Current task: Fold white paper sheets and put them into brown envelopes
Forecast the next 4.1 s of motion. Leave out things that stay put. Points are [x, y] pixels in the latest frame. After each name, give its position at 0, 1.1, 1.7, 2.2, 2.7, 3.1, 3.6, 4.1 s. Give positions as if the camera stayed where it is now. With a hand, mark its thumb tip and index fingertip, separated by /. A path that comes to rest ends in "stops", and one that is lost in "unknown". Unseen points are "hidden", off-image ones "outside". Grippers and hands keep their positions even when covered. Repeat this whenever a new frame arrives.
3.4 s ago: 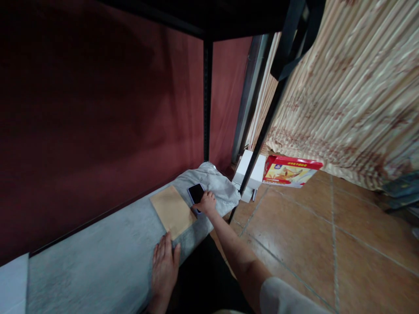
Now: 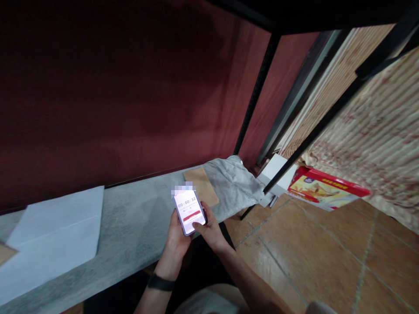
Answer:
smartphone: [190, 211] [200, 221] [198, 223] [195, 225] [191, 230] [175, 245] [177, 244] [188, 228]
left hand: [183, 207]/[190, 204] [194, 216]/[203, 212] [191, 220]/[200, 215] [189, 221]/[197, 217] [183, 227]/[192, 221] [166, 246]/[179, 235] [168, 242]/[181, 233] [180, 226]/[188, 220]
right hand: [193, 224]/[200, 203] [208, 227]/[208, 218] [206, 230]/[206, 221] [203, 229]/[204, 222] [199, 229]/[199, 221] [183, 231]/[182, 223] [183, 230]/[183, 222] [195, 216]/[191, 214]

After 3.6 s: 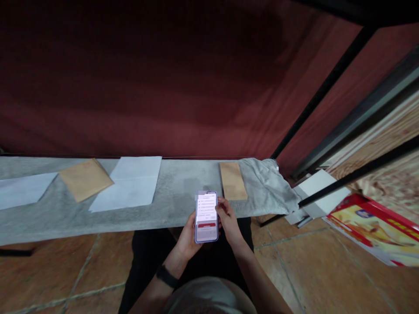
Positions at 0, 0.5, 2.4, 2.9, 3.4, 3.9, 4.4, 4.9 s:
smartphone: [207, 217] [217, 209] [258, 189] stops
white paper sheet: [132, 182] [132, 182] [132, 182] [132, 182] [132, 182] [131, 184] [167, 184] [186, 190]
left hand: [202, 212]/[212, 210] [213, 204]/[219, 202] unknown
right hand: [216, 207]/[216, 201] [228, 200]/[224, 197] [209, 204]/[206, 194] [194, 204]/[193, 194] [197, 205]/[193, 195] [196, 206]/[193, 196] [200, 196]/[196, 190] [207, 196]/[203, 190]

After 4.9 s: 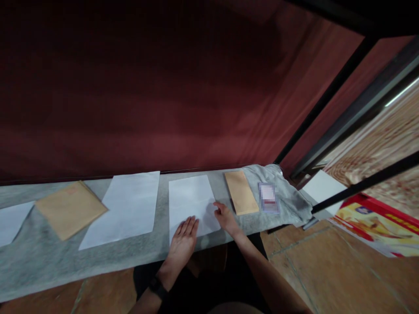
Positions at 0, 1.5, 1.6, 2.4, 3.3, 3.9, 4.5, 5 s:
left hand: [193, 235]/[200, 222] [194, 204]/[190, 194] [190, 204]/[183, 194] [194, 234]/[198, 225] [197, 237]/[200, 219] [196, 242]/[196, 222] [195, 223]/[195, 210] [187, 195]/[182, 187]
right hand: [217, 212]/[212, 205] [200, 213]/[204, 200] [202, 215]/[206, 201] [278, 217]/[274, 209] [278, 216]/[275, 209] [220, 230]/[216, 220] [201, 233]/[202, 219] [201, 234]/[202, 219]

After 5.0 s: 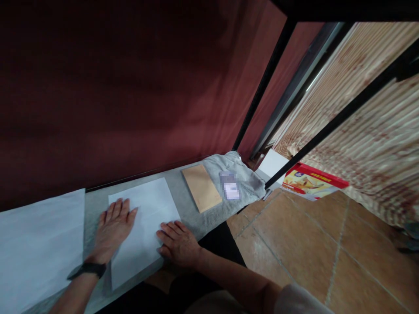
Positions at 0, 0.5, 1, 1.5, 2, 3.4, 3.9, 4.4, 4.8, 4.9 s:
white paper sheet: [143, 223] [143, 223] [143, 222] [140, 222] [137, 209] [140, 216] stops
brown envelope: outside outside outside outside outside outside outside outside [50, 259] [49, 259]
left hand: [133, 212]/[127, 202] [143, 276]/[151, 252] [130, 272]/[137, 258] [117, 249]/[114, 246] [111, 232]/[101, 223] [26, 260]/outside outside unknown
right hand: [158, 253]/[158, 235] [163, 265]/[160, 241] [170, 252]/[165, 239] [173, 221]/[170, 215] [170, 208]/[169, 199] [155, 214]/[159, 198] [154, 215]/[159, 198] [154, 214]/[159, 197] [155, 214]/[159, 199] [152, 218]/[154, 203]

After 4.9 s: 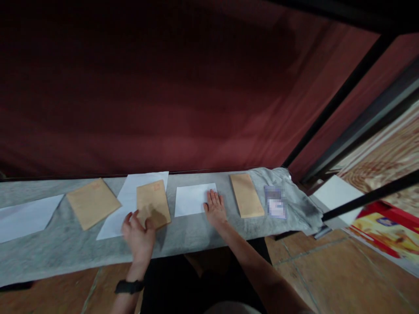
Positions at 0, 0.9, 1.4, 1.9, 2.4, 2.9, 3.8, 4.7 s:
white paper sheet: [196, 200] [197, 199] [202, 207] [205, 208] [209, 209] stops
right hand: [204, 204]/[206, 194] [208, 207]/[210, 196] [209, 223]/[203, 209] [216, 221]/[208, 217] [226, 222]/[223, 221] [223, 220]/[228, 206] [213, 220]/[216, 209] [216, 222]/[216, 210]

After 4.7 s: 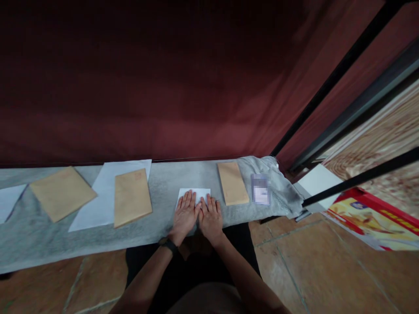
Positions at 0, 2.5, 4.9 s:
brown envelope: [132, 197] [153, 194] [176, 197]
left hand: [198, 206]/[195, 194] [144, 203]/[138, 199] [169, 207]/[165, 206]
right hand: [200, 210]/[201, 199] [202, 203]/[207, 191] [198, 206]/[197, 205]

